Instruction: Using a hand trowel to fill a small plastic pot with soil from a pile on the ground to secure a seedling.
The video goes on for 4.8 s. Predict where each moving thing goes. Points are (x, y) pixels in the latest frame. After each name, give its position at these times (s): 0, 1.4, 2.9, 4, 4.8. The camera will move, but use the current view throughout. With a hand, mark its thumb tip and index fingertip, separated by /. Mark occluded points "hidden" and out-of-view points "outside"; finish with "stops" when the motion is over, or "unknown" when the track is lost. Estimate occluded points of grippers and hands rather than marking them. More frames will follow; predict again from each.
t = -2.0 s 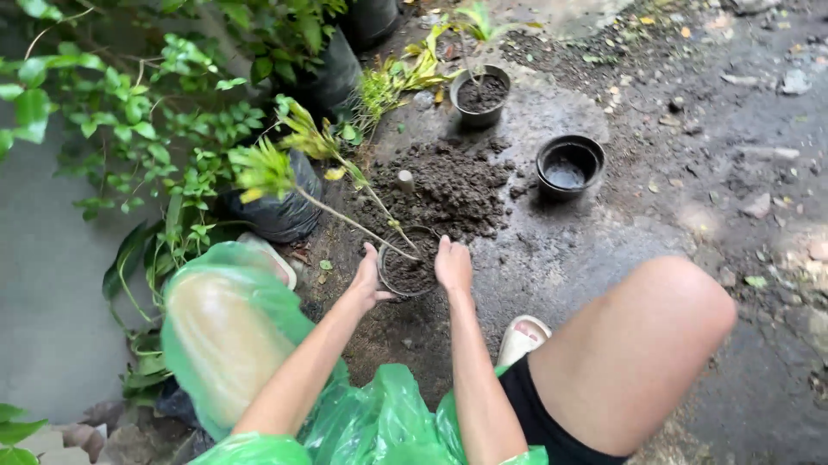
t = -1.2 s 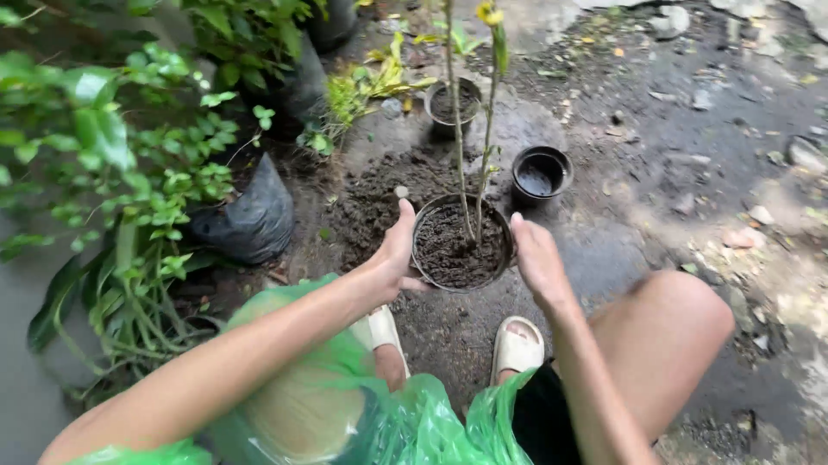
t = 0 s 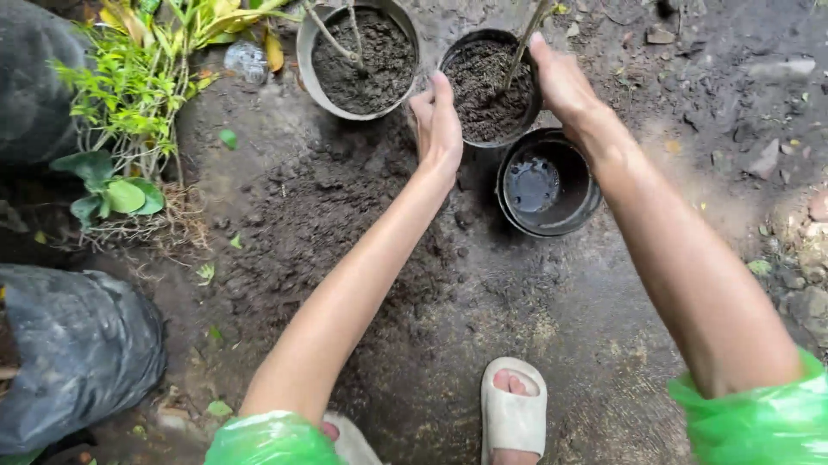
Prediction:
black pot with soil and seedling: (488, 89) (447, 144) stops
small black pot with drainage holes: (546, 182) (494, 177) (450, 353) (450, 354) (449, 360)
hand trowel with pale handle: (336, 270) (336, 270) (336, 270) (401, 273) (466, 281)
left hand: (433, 75)/(436, 97) (473, 171)/(455, 169) (415, 371)/(396, 347) (416, 376)/(401, 353) (419, 384)/(403, 359)
right hand: (536, 36)/(508, 57) (533, 182)/(530, 176) (478, 339)/(478, 305) (434, 299)/(431, 275) (468, 298)/(483, 302)

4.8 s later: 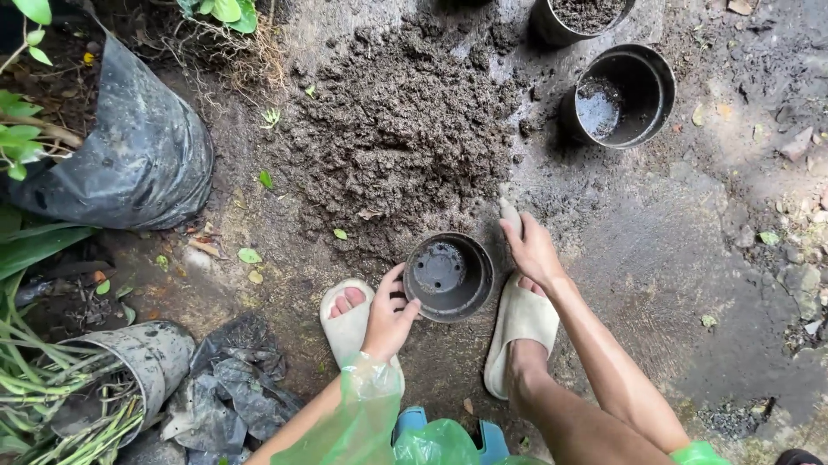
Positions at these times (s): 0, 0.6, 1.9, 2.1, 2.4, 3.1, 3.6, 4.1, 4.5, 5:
small black pot with drainage holes: (448, 276) (447, 285) (441, 289) (441, 289) (441, 291) stops
hand trowel with pale handle: (505, 201) (544, 204) (530, 210) (503, 207) (562, 229) (510, 212) (485, 159) (496, 195) (503, 185) (492, 180)
left hand: (417, 301)/(403, 266) (416, 309)/(406, 272) (412, 313)/(404, 277) (410, 311)/(403, 275) (409, 311)/(402, 275) (407, 317)/(398, 279) (409, 318)/(398, 281) (408, 316)/(396, 279) stops
right hand: (501, 224)/(512, 232) (552, 248)/(562, 219) (550, 254)/(551, 239) (511, 244)/(522, 230) (561, 270)/(576, 261) (508, 243)/(520, 237) (503, 210)/(508, 178) (516, 253)/(511, 211) (524, 230)/(520, 200) (519, 219)/(511, 199)

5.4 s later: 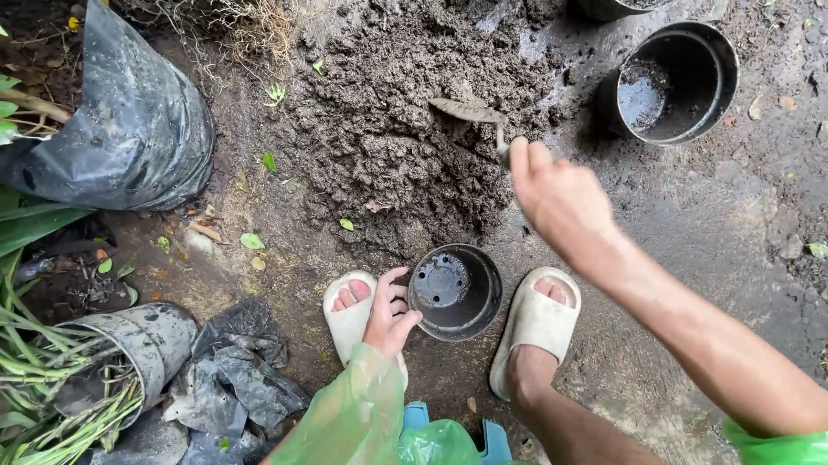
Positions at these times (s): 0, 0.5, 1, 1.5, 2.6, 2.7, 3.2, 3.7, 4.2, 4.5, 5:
small black pot with drainage holes: (454, 292) (458, 291) (457, 295) (458, 300) (457, 296) (456, 296) (455, 298) (458, 299) (460, 302) (460, 303) (464, 309)
hand trowel with pale handle: (495, 128) (501, 214) (609, 240) (498, 222) (485, 155) (482, 167) (507, 197) (493, 139) (529, 179) (455, 159) (518, 197)
left hand: (418, 315)/(404, 271) (420, 314)/(408, 272) (417, 322)/(410, 275) (419, 320)/(410, 276) (420, 317)/(412, 276) (419, 317)/(411, 276) (419, 319)/(411, 279) (422, 320)/(414, 278) (423, 320)/(416, 278) stops
right hand: (545, 168)/(534, 146) (534, 255)/(526, 229) (615, 276)/(618, 267) (500, 238)/(505, 241) (502, 194)/(500, 196) (494, 211)/(496, 197) (528, 240)/(529, 231) (505, 182)/(510, 184) (538, 236)/(547, 222) (476, 200)/(476, 196) (547, 249)/(543, 233)

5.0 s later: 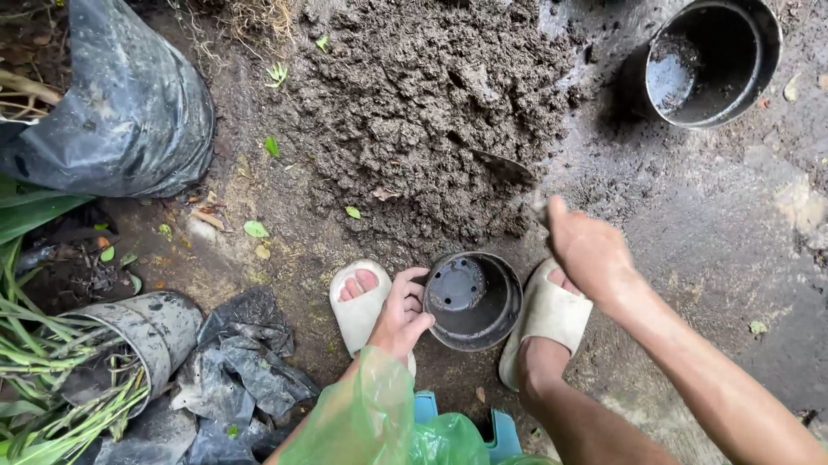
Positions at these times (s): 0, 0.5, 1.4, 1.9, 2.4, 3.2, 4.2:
hand trowel with pale handle: (530, 183) (427, 166) (448, 174) (531, 182) (520, 165) (531, 167) (499, 138)
right hand: (561, 239)/(557, 222) (463, 194)/(464, 189) (474, 202)/(472, 204) (552, 235)/(564, 224) (544, 212)/(541, 202) (538, 212)/(549, 197) (515, 206)/(521, 178)

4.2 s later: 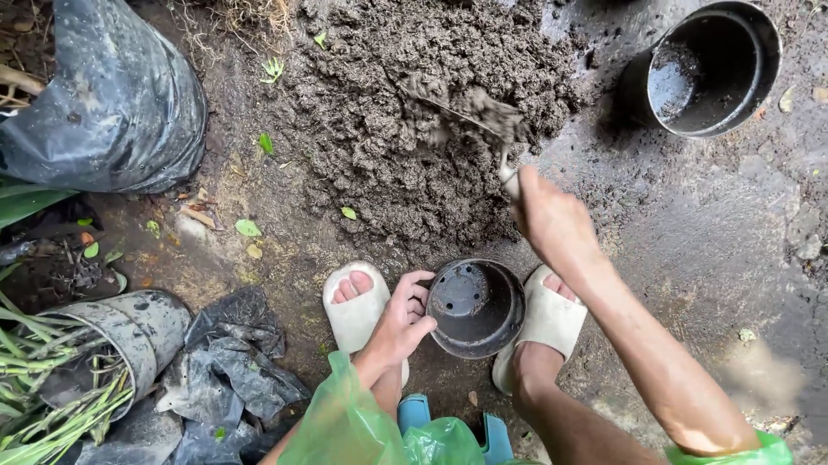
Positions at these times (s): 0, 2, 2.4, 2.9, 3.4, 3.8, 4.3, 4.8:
small black pot with drainage holes: (475, 307) (466, 292) (468, 317) stops
hand trowel with pale handle: (499, 142) hidden (483, 167) (610, 156) (579, 163) (534, 200) (529, 197) (532, 166)
left hand: (433, 323)/(432, 278) (414, 339)/(413, 289) (425, 332)/(427, 285) stops
right hand: (514, 210)/(521, 183) (518, 285)/(546, 279) (515, 212)/(520, 205) (592, 216)/(609, 201) (573, 220)/(580, 210) (550, 249)/(543, 231) (541, 257)/(537, 239) (526, 222)/(534, 187)

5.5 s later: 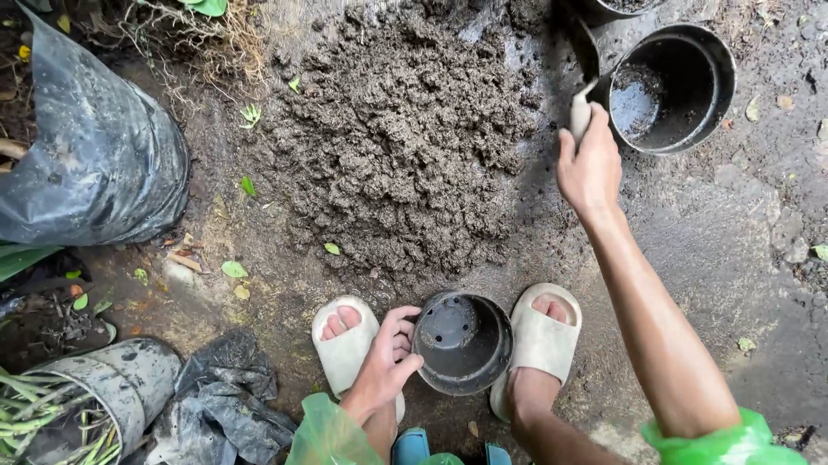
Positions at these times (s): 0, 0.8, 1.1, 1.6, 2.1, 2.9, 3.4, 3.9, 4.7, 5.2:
hand trowel with pale handle: (586, 85) (530, 213) (514, 220) (504, 204) (530, 198) (444, 233) (612, 243) (574, 243) (564, 256) (509, 240)
right hand: (569, 134)/(590, 108) (535, 253)/(532, 222) (521, 256)/(511, 238) (509, 265)/(508, 219) (539, 270)/(544, 215) (486, 280)/(471, 237) (619, 300)/(620, 271) (576, 302)/(584, 270) (572, 304)/(582, 276) (518, 262)/(511, 270)

